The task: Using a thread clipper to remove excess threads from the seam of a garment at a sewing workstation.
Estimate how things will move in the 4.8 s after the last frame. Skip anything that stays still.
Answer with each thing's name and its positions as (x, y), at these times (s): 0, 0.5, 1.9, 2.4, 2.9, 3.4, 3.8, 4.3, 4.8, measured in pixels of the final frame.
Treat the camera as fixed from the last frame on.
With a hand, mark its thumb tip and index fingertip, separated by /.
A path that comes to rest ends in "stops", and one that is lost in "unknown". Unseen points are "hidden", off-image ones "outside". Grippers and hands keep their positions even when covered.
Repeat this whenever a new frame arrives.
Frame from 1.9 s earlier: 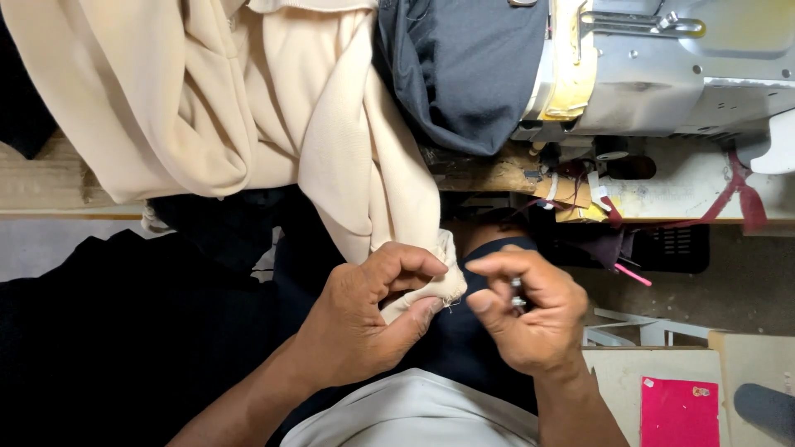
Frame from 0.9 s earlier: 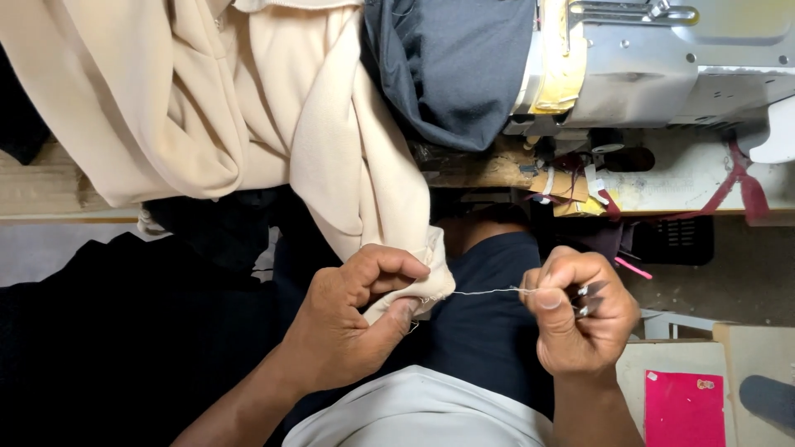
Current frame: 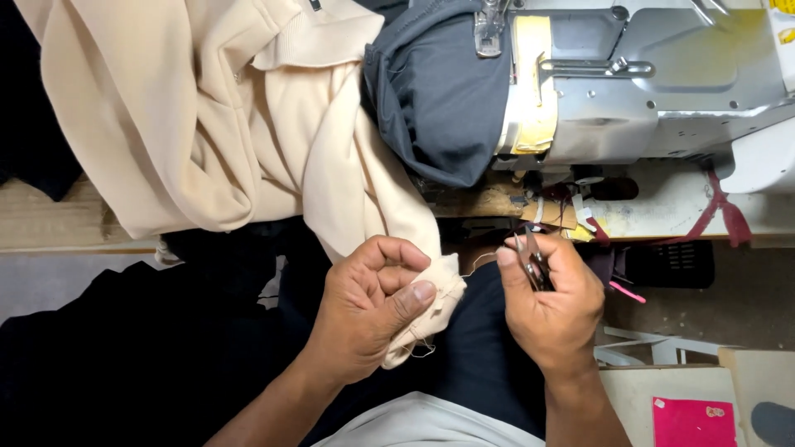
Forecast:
metal thread clipper: (533, 263) (498, 310) (489, 307) (494, 314) (508, 308) (489, 304) (485, 302) (530, 303) (496, 314)
left hand: (428, 293)/(422, 268) (424, 293)/(423, 262) (444, 305)/(426, 271) (427, 287)/(413, 260) (427, 275)/(413, 259) (424, 274)/(415, 259) (430, 279)/(415, 265) (435, 300)/(415, 277) (421, 315)/(406, 287)
right hand: (505, 253)/(516, 245) (469, 309)/(488, 285) (449, 308)/(451, 293) (457, 310)/(461, 312) (464, 308)/(490, 277) (460, 302)/(480, 276) (463, 297)/(479, 274) (478, 308)/(489, 267) (456, 313)/(457, 308)

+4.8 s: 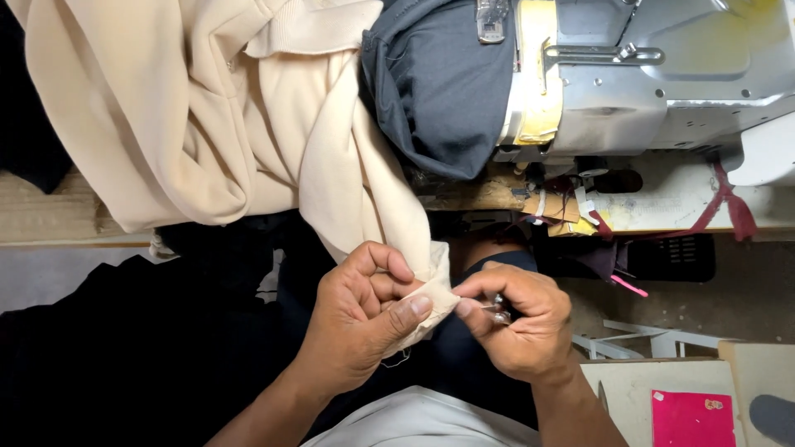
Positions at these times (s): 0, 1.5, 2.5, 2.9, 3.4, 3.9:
metal thread clipper: (498, 309) (538, 285) (480, 325) (526, 329) (486, 327) (478, 330)
left hand: (421, 310)/(405, 281) (426, 318)/(415, 293) (429, 317)/(417, 293) (422, 317)/(413, 293) (419, 320)/(409, 291) (412, 325)/(409, 294)
right hand: (457, 308)/(458, 303) (519, 248)/(522, 256) (459, 318)/(474, 296) (501, 328)/(517, 302) (451, 313)/(453, 305) (443, 323)/(446, 297)

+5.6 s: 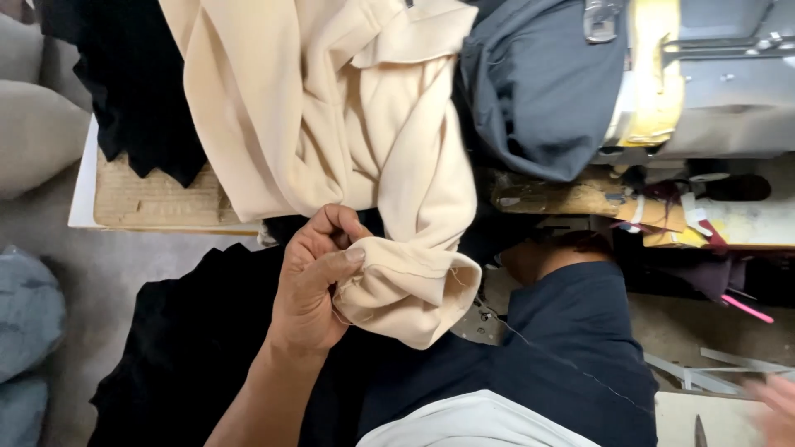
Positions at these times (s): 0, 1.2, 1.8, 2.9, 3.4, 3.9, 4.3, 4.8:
cream sweatshirt: (348, 143) (386, 157) (367, 112) (331, 114) (355, 122) (340, 121) (360, 117) (364, 123)
metal thread clipper: hidden hidden (568, 257) (651, 252) (788, 360) outside (551, 264) (599, 242)
left hand: (360, 254)/(355, 232) (380, 264)/(379, 242) (352, 265)/(343, 231) (431, 235)/(438, 249) (450, 207)/(458, 223) (451, 196)/(459, 206) (480, 226)/(478, 240) (491, 213)/(499, 229)

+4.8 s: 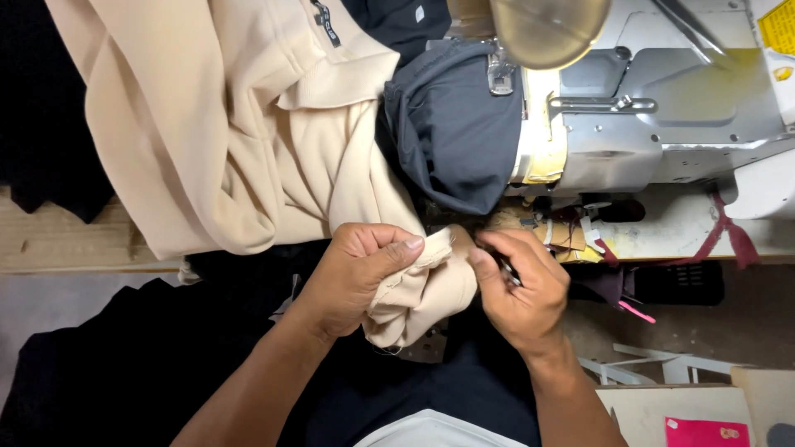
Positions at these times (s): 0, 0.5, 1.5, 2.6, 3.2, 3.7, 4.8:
cream sweatshirt: (288, 161) (295, 168) (287, 173) (291, 176) (293, 186) (295, 190) (296, 174)
metal thread clipper: (507, 271) (478, 308) (500, 292) (495, 303) (465, 310) (476, 295) (478, 277)
left hand: (416, 246)/(424, 259) (427, 250)/(437, 268) (432, 249)/(433, 270) (434, 250)/(435, 271) (436, 259)/(437, 278) (436, 264)/(437, 283) (443, 256)/(455, 265)
right hand: (473, 246)/(475, 240) (445, 272)/(443, 257) (471, 258)/(466, 260) (456, 268)/(460, 261) (439, 270)/(439, 270) (446, 258)/(446, 262) (457, 276)/(468, 251)

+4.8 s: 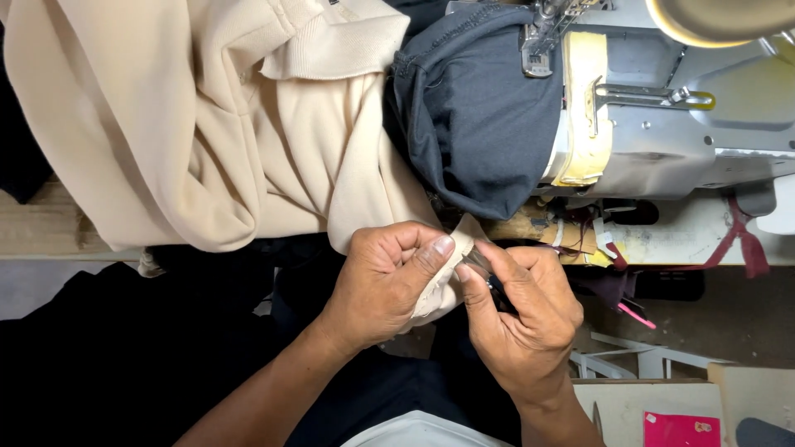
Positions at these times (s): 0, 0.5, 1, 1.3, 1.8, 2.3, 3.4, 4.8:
cream sweatshirt: (263, 139) (264, 141) (264, 143) (265, 145) (262, 142) (273, 149) (269, 145) (279, 146)
metal thread clipper: (487, 276) (487, 273) (520, 275) (509, 293) (534, 255) (557, 272) (492, 279) hidden
left hand: (448, 249)/(459, 258) (448, 250)/(458, 262) (447, 253)/(456, 263) (447, 255)/(456, 265) (446, 251)/(454, 266) (443, 252)/(453, 267) (443, 260)/(452, 267) (432, 267)/(435, 281)
right hand: (461, 272)/(478, 244) (461, 271)/(478, 240) (487, 273)/(505, 238) (464, 271)/(476, 254) (506, 238)/(499, 241) (526, 246)/(531, 241) (464, 275)/(481, 246) (787, 391)/(788, 410)

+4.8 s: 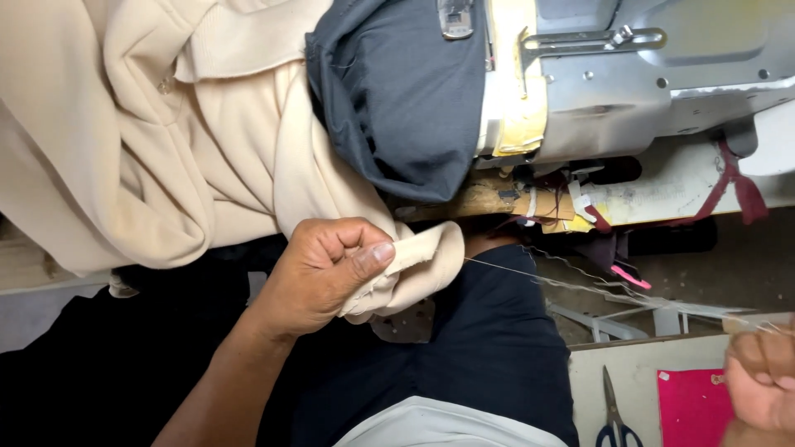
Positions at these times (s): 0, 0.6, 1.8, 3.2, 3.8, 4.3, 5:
cream sweatshirt: (205, 149) (200, 131) (156, 140) (160, 141) (166, 143) (174, 143) (180, 143)
metal thread clipper: hidden (483, 270) (451, 264) (532, 256) (496, 268) (470, 277) (579, 205)
left hand: (388, 253)/(397, 267) (389, 294)/(392, 278) (381, 239)/(395, 244) (382, 239)/(393, 245) (383, 240)/(394, 248) (385, 241)/(395, 247) (391, 246)/(402, 249)
right hand: outside (443, 274)/(463, 217) (420, 259)/(438, 221) (494, 256)/(490, 210) outside (432, 259)/(431, 251) (551, 211)/(539, 199)

